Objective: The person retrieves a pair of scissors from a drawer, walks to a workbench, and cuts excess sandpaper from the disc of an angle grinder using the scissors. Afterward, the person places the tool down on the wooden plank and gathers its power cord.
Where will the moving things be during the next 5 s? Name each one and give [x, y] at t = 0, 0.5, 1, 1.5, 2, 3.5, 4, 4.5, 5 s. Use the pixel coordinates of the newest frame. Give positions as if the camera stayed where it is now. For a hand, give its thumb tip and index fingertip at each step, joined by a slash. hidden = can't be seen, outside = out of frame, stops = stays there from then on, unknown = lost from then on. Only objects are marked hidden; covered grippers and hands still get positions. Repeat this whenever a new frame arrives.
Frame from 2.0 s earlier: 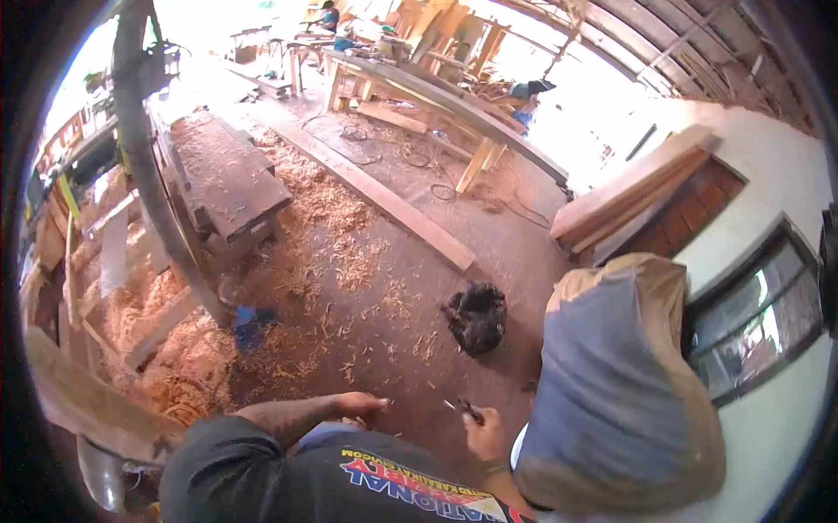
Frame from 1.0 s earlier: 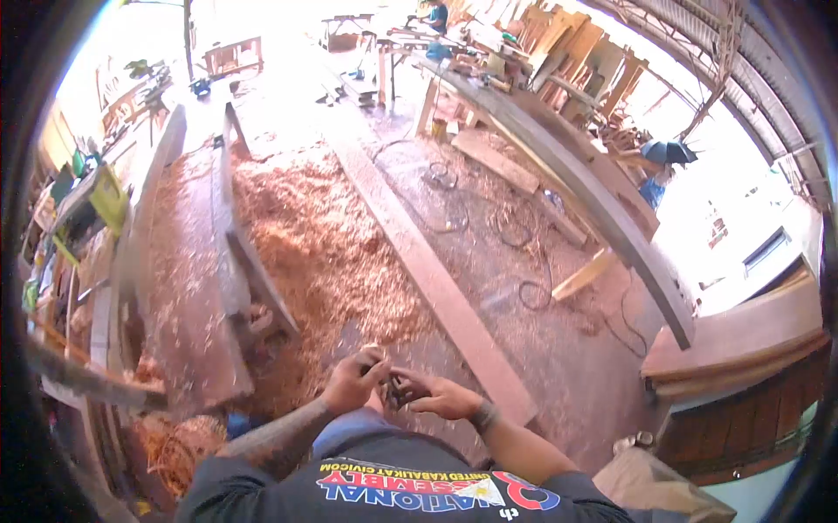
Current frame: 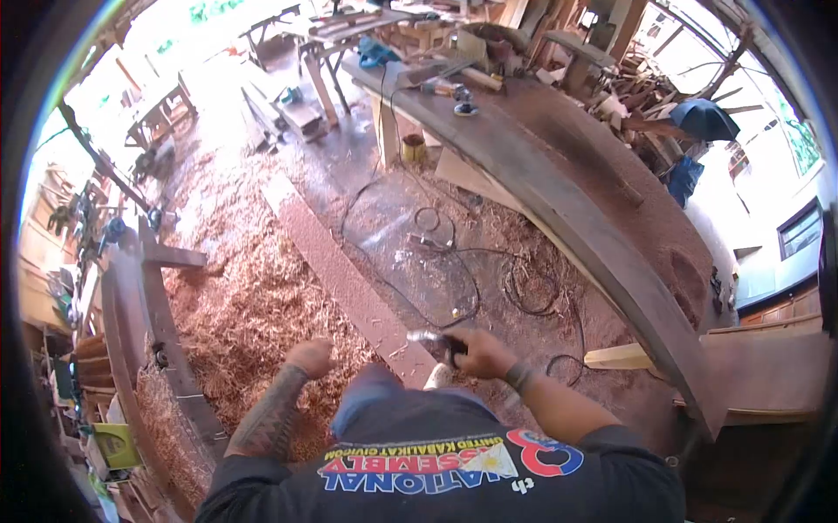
black-handled metal scissors: [440, 341] [465, 233] [479, 164] [487, 123] [485, 104] [508, 41] [476, 46] [463, 48] [461, 46]
orange angle grinder with sanding disc: [452, 93] [452, 93] [452, 93] [452, 93] [452, 93] [468, 52] [444, 46] [439, 45] [437, 45]
left hand: [337, 364]/[329, 349] [319, 191]/[318, 194] [355, 13]/[380, 6] outside/[424, 6] outside [478, 51]/[485, 58] [451, 44]/[455, 49] [444, 40]/[455, 48] [442, 39]/[453, 49]
right hand: [456, 357]/[442, 337] [516, 314]/[524, 313] [455, 194]/[454, 193] [482, 122]/[484, 123] [477, 102]/[482, 107] [496, 41]/[504, 44] [464, 47]/[478, 46] [453, 51]/[472, 45] [448, 47]/[466, 46]

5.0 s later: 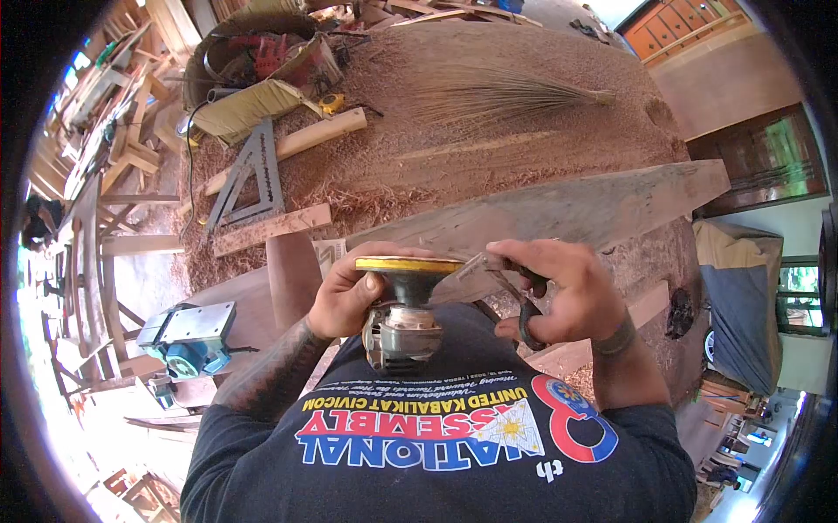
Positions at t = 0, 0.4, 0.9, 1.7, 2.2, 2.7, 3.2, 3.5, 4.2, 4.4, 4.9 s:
left hand: [373, 284]/[408, 253] [376, 289]/[409, 255] [380, 297]/[409, 265] [384, 299]/[412, 266] [384, 297]/[411, 266] [392, 296]/[406, 265] [400, 299]/[416, 263] [395, 302]/[412, 264] stops
right hand: [507, 329]/[499, 247] [505, 333]/[499, 252] [503, 337]/[493, 249] [495, 353]/[486, 253] [497, 337]/[485, 256] [499, 341]/[486, 252] [494, 347]/[481, 241] [495, 340]/[478, 249] [493, 334]/[477, 253] [499, 326]/[478, 255] [491, 338]/[472, 252]

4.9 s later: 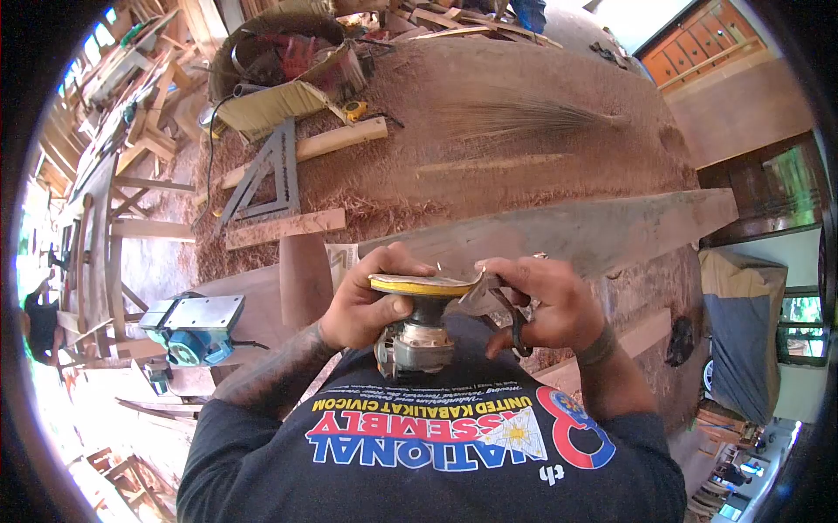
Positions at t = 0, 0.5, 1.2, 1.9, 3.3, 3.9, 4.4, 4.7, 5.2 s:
black-handled metal scissors: [494, 286] [531, 276] [492, 288] [494, 292] [488, 282] [490, 281] [489, 287] [507, 281] [493, 277]
left hand: [404, 307]/[424, 273] [403, 307]/[414, 271] [395, 308]/[410, 272] [394, 314]/[403, 273] [405, 311]/[416, 272] [411, 313]/[420, 274] [413, 317]/[422, 278] [417, 315]/[425, 275] [418, 315]/[427, 274]
right hand: [497, 349]/[485, 266] [507, 338]/[511, 238] [490, 359]/[483, 259] [494, 349]/[492, 263] [486, 339]/[482, 257] [488, 340]/[484, 257] [483, 343]/[481, 267] [496, 337]/[494, 260] [493, 331]/[487, 255]

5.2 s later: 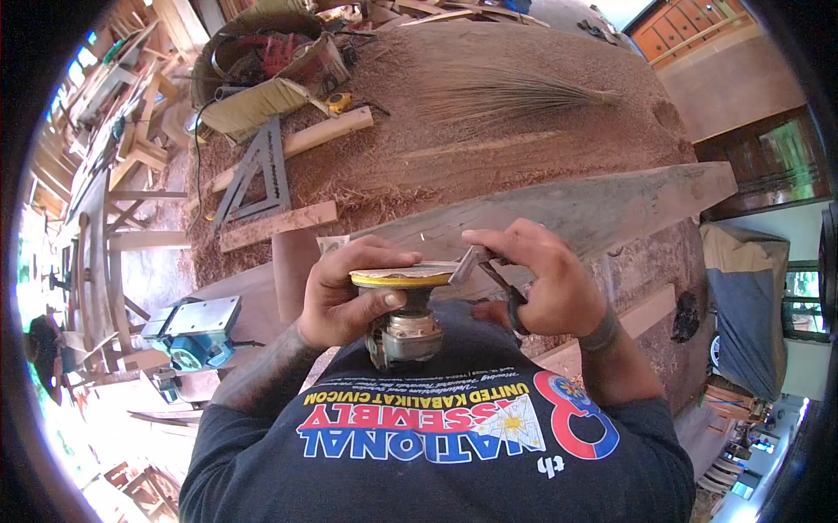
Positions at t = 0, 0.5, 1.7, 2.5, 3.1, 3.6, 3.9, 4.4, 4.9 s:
black-handled metal scissors: [481, 259] [480, 265] [486, 270] [504, 232] [530, 239] [531, 240] [544, 242] [537, 243] [537, 245]
orange angle grinder with sanding disc: [407, 323] [406, 321] [412, 330] [481, 317] [523, 325] [527, 325] [538, 322] stops
left hand: [403, 303]/[410, 260] [402, 301]/[405, 258] [414, 309]/[412, 266] [470, 296]/[454, 263] [508, 308]/[491, 281] [509, 309]/[494, 281] [522, 307]/[511, 277] stops
right hand: [484, 315]/[472, 237] [488, 313]/[476, 245] [497, 315]/[486, 251] [536, 278]/[504, 216] [567, 277]/[521, 227] [568, 273]/[527, 226] [580, 279]/[536, 230] [576, 274]/[533, 228] [576, 286]/[531, 230]

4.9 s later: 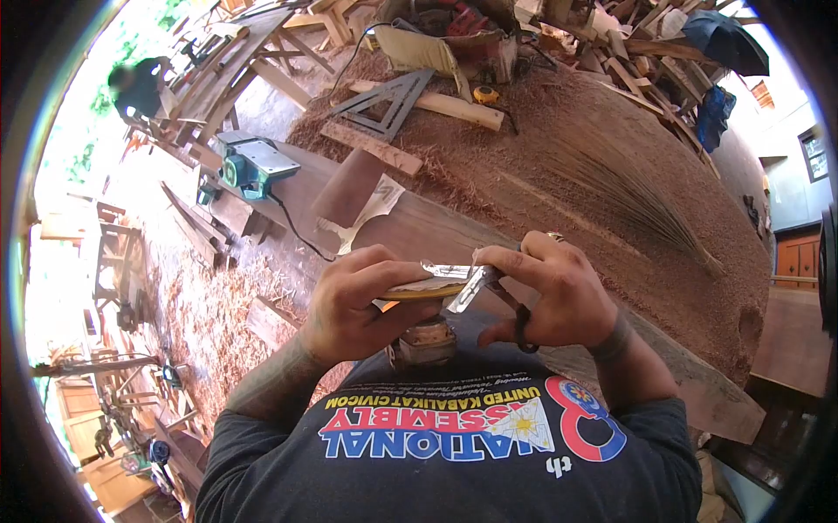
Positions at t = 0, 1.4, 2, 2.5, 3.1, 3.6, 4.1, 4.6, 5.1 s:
black-handled metal scissors: [484, 276] [480, 273] [473, 272] [453, 275] [455, 277] stops
orange angle grinder with sanding disc: [423, 329] [414, 324] [400, 321] [403, 334] stops
left hand: [426, 307]/[427, 275] [408, 315]/[415, 262] [418, 313]/[432, 276] [400, 316]/[410, 285] [402, 316]/[411, 283] [402, 320]/[410, 284] [405, 319]/[414, 287] [413, 318]/[422, 283] [416, 317]/[416, 277]
right hand: [494, 345]/[485, 256] [481, 322]/[482, 255] [480, 317]/[473, 259] [477, 327]/[457, 259] [473, 331]/[459, 262] [472, 325]/[461, 259] [470, 339]/[460, 265] [473, 335]/[467, 259] [475, 330]/[472, 260]

